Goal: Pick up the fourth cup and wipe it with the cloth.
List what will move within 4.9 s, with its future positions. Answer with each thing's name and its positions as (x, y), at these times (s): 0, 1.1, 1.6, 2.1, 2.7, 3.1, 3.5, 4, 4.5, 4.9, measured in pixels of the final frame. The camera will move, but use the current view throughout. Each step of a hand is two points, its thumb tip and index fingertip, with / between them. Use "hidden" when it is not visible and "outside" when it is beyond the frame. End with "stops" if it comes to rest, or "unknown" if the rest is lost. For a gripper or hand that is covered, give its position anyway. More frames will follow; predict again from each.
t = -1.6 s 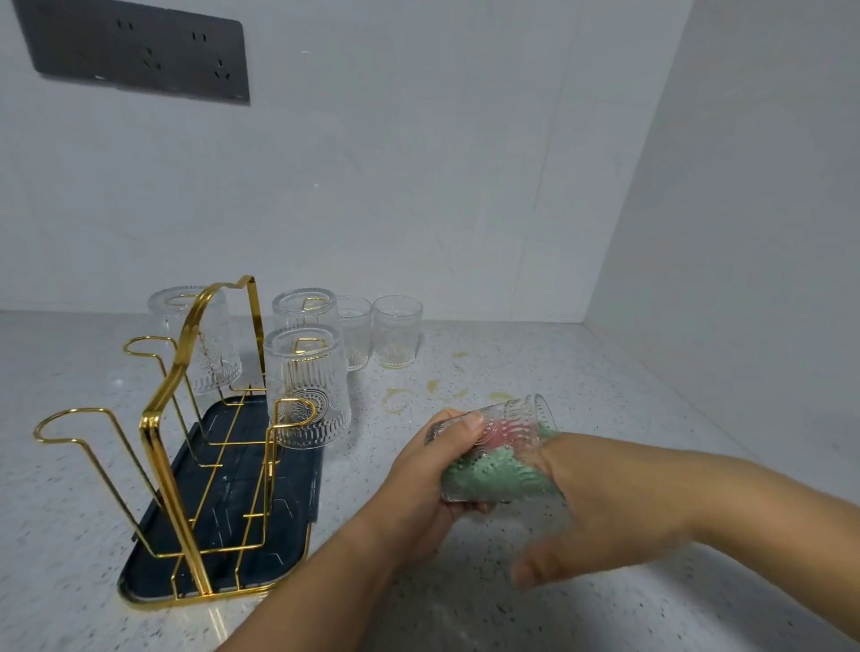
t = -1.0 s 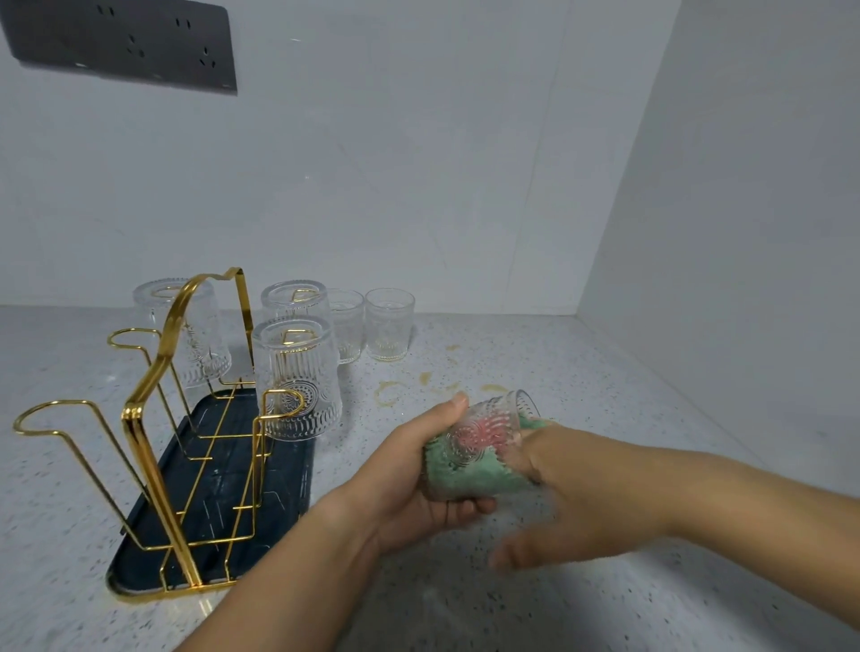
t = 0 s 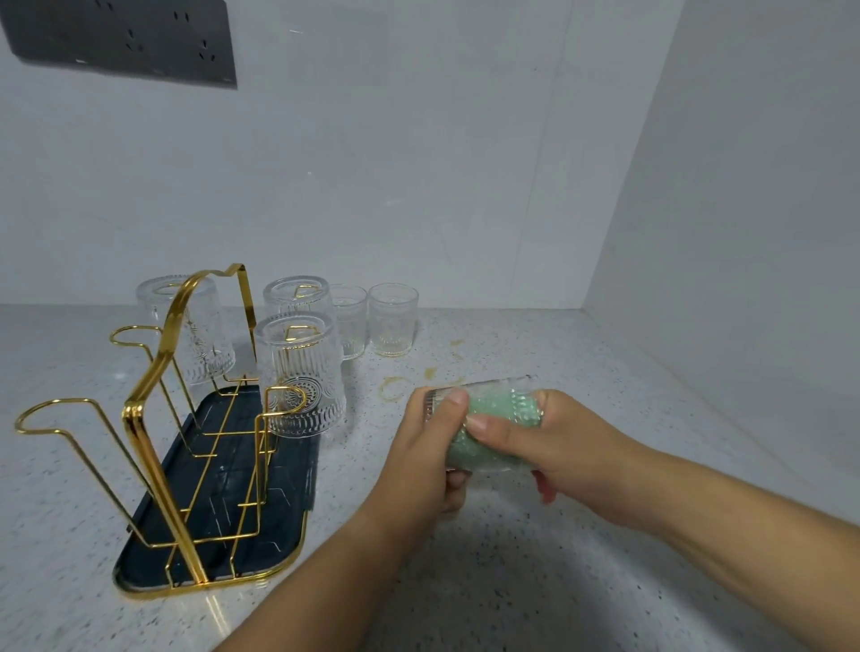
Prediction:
clear ribbed glass cup: (484, 425) (492, 435) (480, 436) (478, 433) (482, 435) (496, 427) (464, 412) (462, 403) (464, 400) (476, 418)
green and pink cloth: (494, 423) (485, 445) (473, 450) (471, 445) (475, 444) (498, 439) (496, 412) (503, 403) (501, 392) (495, 424)
left hand: (464, 383)/(470, 419) (462, 378)/(523, 439) (459, 385)/(489, 455) (460, 388)/(499, 441) (475, 388)/(497, 438) (490, 397)/(498, 417) (444, 373)/(478, 406) (434, 368)/(454, 395) (472, 403)/(450, 384) (461, 375)/(495, 428)
right hand: (459, 430)/(461, 451) (476, 478)/(471, 491) (468, 491)/(483, 493) (459, 484)/(476, 492) (464, 461)/(469, 499) (494, 413)/(485, 461) (496, 408)/(495, 428) (523, 410)/(496, 431) (509, 334)/(491, 403) (513, 387)/(502, 434)

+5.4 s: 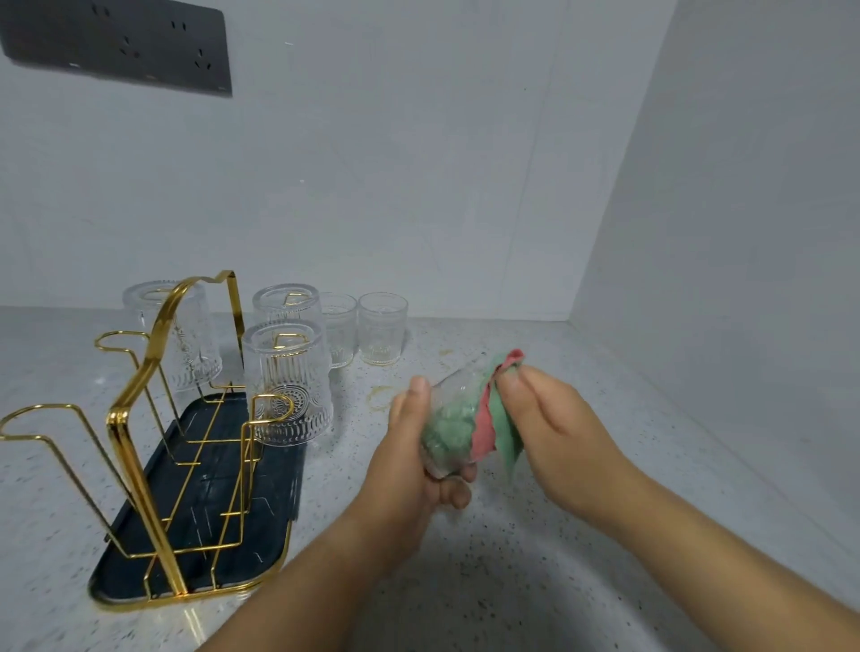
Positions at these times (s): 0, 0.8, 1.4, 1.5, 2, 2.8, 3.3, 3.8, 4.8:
clear ribbed glass cup: (461, 415) (469, 426) (474, 434) (472, 424) (472, 438) (479, 450) (461, 416) (418, 401) (433, 398)
green and pink cloth: (480, 419) (489, 441) (492, 447) (498, 444) (491, 453) (496, 445) (578, 389) (463, 445) (472, 448)
left hand: (429, 372)/(471, 404) (436, 383)/(468, 420) (448, 387)/(501, 435) (447, 383)/(462, 412) (451, 387)/(503, 434) (516, 489)/(510, 400) (488, 437)/(472, 399) (470, 400)/(441, 394) (469, 400)/(449, 373)
right hand: (498, 367)/(493, 424) (509, 405)/(485, 460) (516, 420)/(489, 453) (514, 404)/(491, 450) (510, 414)/(492, 463) (495, 389)/(523, 447) (644, 381)/(595, 377) (476, 441)/(473, 393) (501, 399)/(430, 385)

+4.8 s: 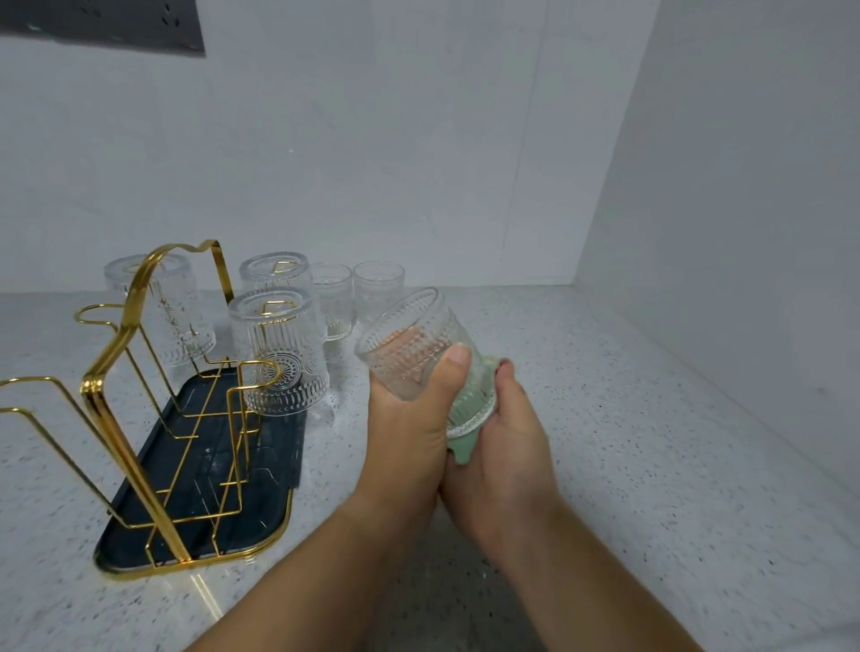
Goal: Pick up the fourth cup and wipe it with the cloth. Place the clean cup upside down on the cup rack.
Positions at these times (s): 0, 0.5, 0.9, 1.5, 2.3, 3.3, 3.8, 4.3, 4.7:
clear ribbed glass cup: (427, 360) (433, 343) (437, 395) (415, 401) (419, 422) (326, 144) (63, 143) (95, 277) (135, 340)
green and pink cloth: (472, 410) (480, 445) (495, 417) (517, 434) (494, 463) stops
left hand: (464, 359)/(444, 335) (506, 363)/(433, 318) (491, 397)/(452, 363) (483, 387)/(416, 364) (462, 414)/(416, 399) (317, 148)/(311, 81) (41, 108)/(52, 90) (67, 270)/(83, 227) (103, 346)/(124, 292)
right hand: (498, 358)/(425, 348) (504, 399)/(443, 390) (521, 387)/(448, 372) (545, 400)/(516, 420) (462, 445)/(452, 406) (290, 58)/(325, 84) outside/(63, 34) outside/(61, 173) (41, 294)/(103, 251)

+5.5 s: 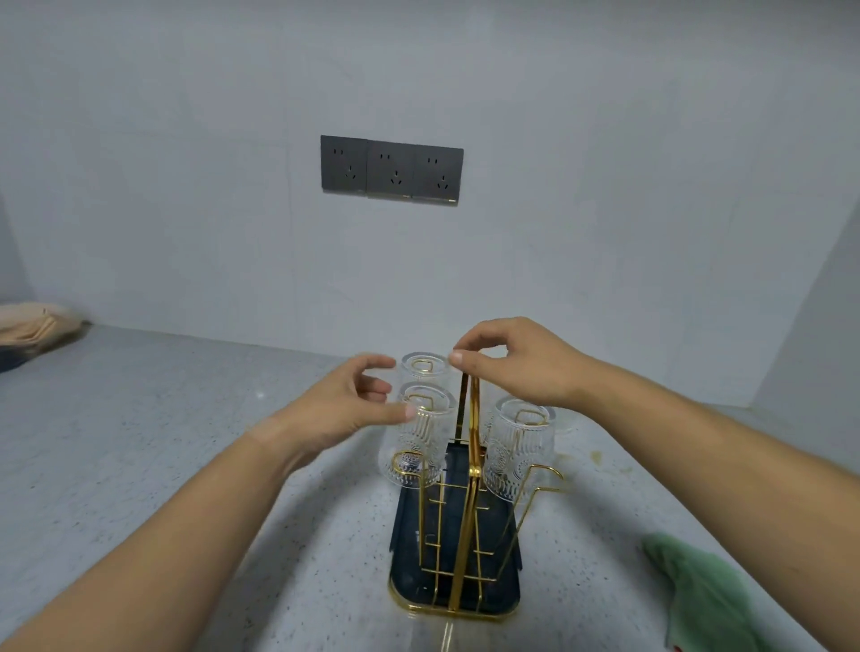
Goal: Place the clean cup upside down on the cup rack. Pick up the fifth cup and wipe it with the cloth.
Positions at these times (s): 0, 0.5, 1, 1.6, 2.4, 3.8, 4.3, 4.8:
green and pink cloth: (705, 597) (705, 597) (705, 597) (705, 597) (705, 597) (724, 548) (676, 493) (673, 525)
clear ribbed glass cup: (564, 397) (564, 397) (564, 397) (568, 391) (674, 448) (640, 505) (638, 520) (643, 516)
left hand: (421, 418)/(403, 367) (565, 317)/(540, 295) (636, 398)/(585, 390) (582, 386)/(546, 386) (684, 466)/(646, 429) (675, 507)/(635, 483) (673, 500)/(663, 489) (686, 502)/(649, 492)
right hand: (449, 351)/(449, 356) (592, 331)/(579, 353) (701, 384)/(680, 405) (601, 377)/(580, 383) (709, 438)/(683, 431) (768, 512)/(735, 509) (693, 499)/(682, 452) (691, 520)/(679, 463)

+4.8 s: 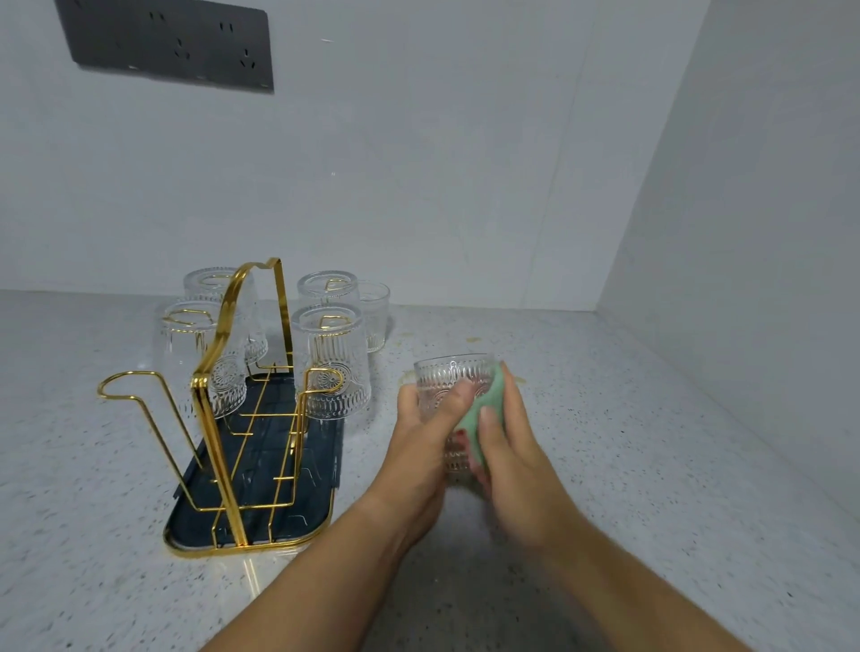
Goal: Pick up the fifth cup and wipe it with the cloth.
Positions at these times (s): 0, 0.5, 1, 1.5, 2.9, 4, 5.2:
green and pink cloth: (481, 414) (481, 443) (466, 447) (471, 408) (460, 420) (481, 381) (506, 425)
left hand: (484, 387)/(463, 386) (476, 385)/(463, 391) (438, 360)/(486, 394) (474, 378)/(471, 384) (440, 359)/(490, 385) (456, 363)/(494, 383) (480, 377)/(476, 388)
right hand: (481, 402)/(485, 351) (481, 426)/(482, 377) (468, 431)/(464, 384) (468, 394)/(475, 350) (459, 416)/(477, 359) (483, 364)/(491, 333) (521, 404)/(508, 361)

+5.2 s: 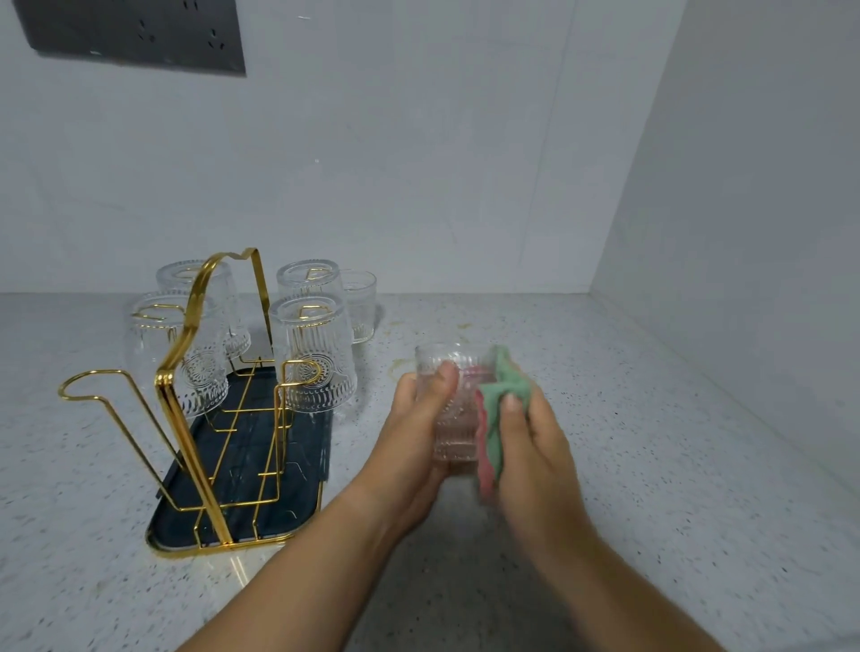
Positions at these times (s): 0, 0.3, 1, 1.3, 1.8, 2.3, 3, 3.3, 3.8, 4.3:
green and pink cloth: (499, 411) (499, 340) (506, 431) (503, 424) (503, 453) (501, 437) (483, 432) (493, 430) (487, 438) (483, 424)
clear ribbed glass cup: (454, 405) (477, 413) (498, 445) (498, 442) (503, 450) (501, 430) (493, 423) (484, 422) (496, 426) (490, 414)
left hand: (465, 364)/(465, 376) (492, 385)/(494, 376) (505, 422)/(517, 407) (515, 426)/(498, 418) (523, 448)/(497, 431) (504, 433)/(497, 406) (484, 388)/(503, 407) (481, 388)/(478, 401) (494, 389)/(520, 415) (477, 375)/(514, 413)
right hand: (508, 390)/(495, 346) (505, 323)/(482, 306) (514, 500)/(472, 477) (520, 546)/(473, 488) (544, 548)/(459, 491) (514, 513)/(484, 467) (523, 529)/(445, 470) (516, 508)/(434, 451) (508, 475)/(465, 463) (509, 479)/(457, 459)

